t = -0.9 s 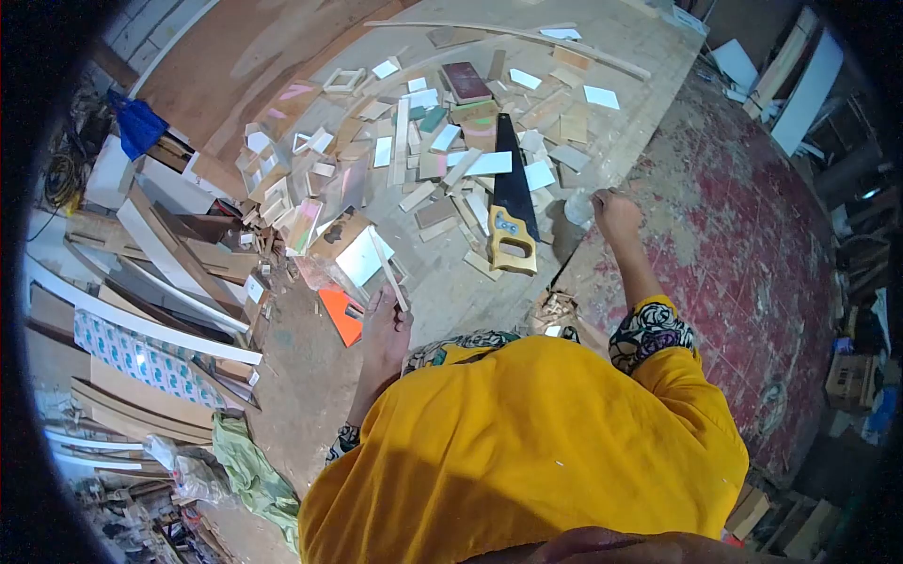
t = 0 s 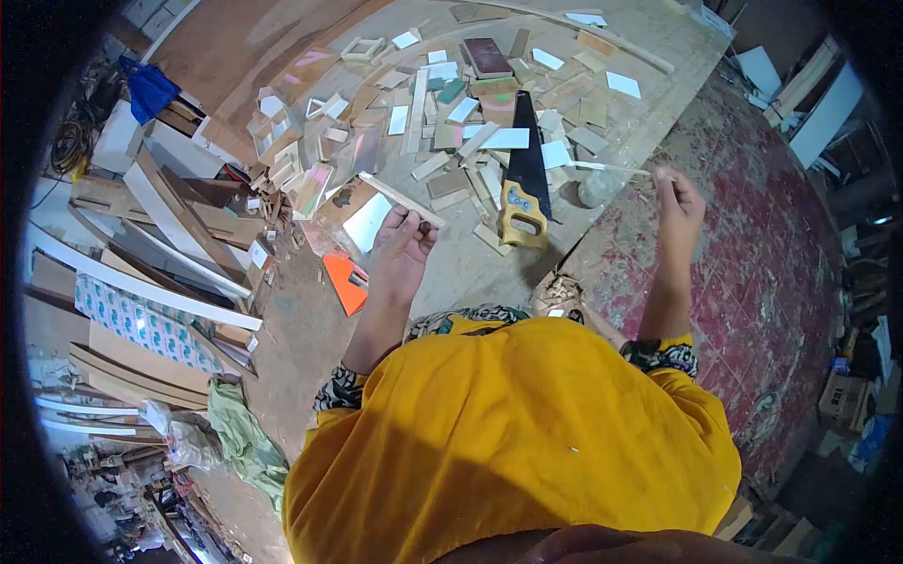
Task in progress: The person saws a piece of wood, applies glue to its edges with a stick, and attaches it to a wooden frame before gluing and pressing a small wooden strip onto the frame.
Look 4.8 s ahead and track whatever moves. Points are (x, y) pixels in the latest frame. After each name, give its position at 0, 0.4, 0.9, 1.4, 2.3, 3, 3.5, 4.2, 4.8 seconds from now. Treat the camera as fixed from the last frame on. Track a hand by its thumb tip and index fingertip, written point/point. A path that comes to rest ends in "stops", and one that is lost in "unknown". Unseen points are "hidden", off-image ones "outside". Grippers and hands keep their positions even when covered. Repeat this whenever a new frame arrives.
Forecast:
small wooden strip: (402, 200) (417, 187) (406, 188) (407, 189) (446, 207) (443, 214) (416, 216) (445, 223) (417, 260)
thin glue applicator stick: (615, 169) (526, 200) (505, 220) (507, 228) (501, 201) (579, 178) (610, 178) hidden hidden
left hand: (410, 215)/(415, 206) (429, 202)/(433, 191) (418, 205)/(423, 192) (419, 206)/(423, 197) (446, 228)/(458, 216) (442, 234)/(453, 225) (427, 229)/(427, 229) (449, 241)/(446, 241) (413, 273)/(408, 266)
right hand: (660, 174)/(654, 170) (591, 215)/(585, 201) (564, 248)/(564, 241) (572, 252)/(571, 246) (561, 231)/(564, 223) (609, 185)/(607, 181) (613, 179)/(622, 170) (462, 224)/(463, 215) (434, 262)/(433, 259)

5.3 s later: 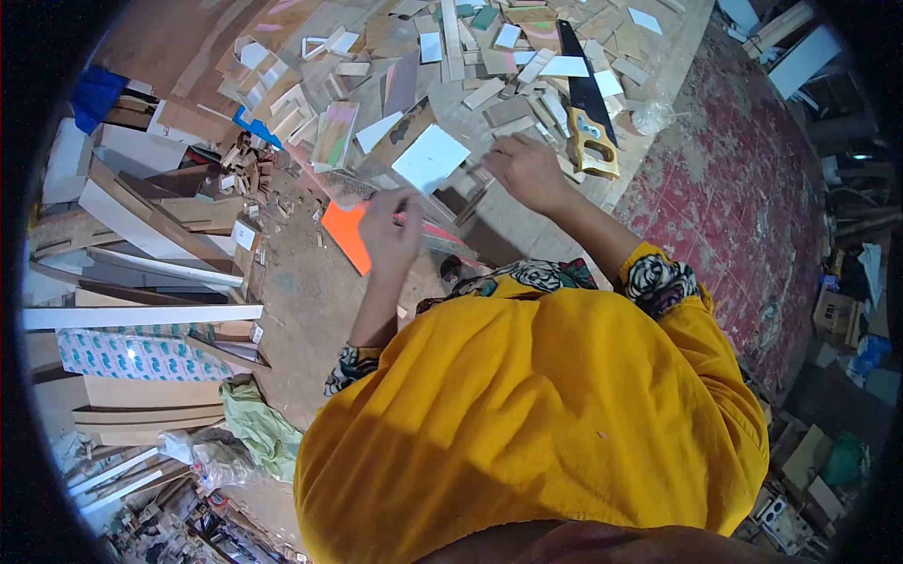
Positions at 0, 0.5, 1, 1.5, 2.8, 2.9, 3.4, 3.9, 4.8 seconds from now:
small wooden strip: (464, 171) (403, 143) (396, 144) (397, 140) (403, 136) stops
left hand: (420, 206)/(418, 196) (362, 185)/(353, 169) (392, 168)/(372, 141) (395, 156)/(382, 137) (387, 156)/(380, 142) stops
right hand: (498, 171)/(495, 166) (433, 137)/(426, 130) (427, 134)/(423, 127) (426, 130)/(419, 124) (429, 115)/(429, 102) stops

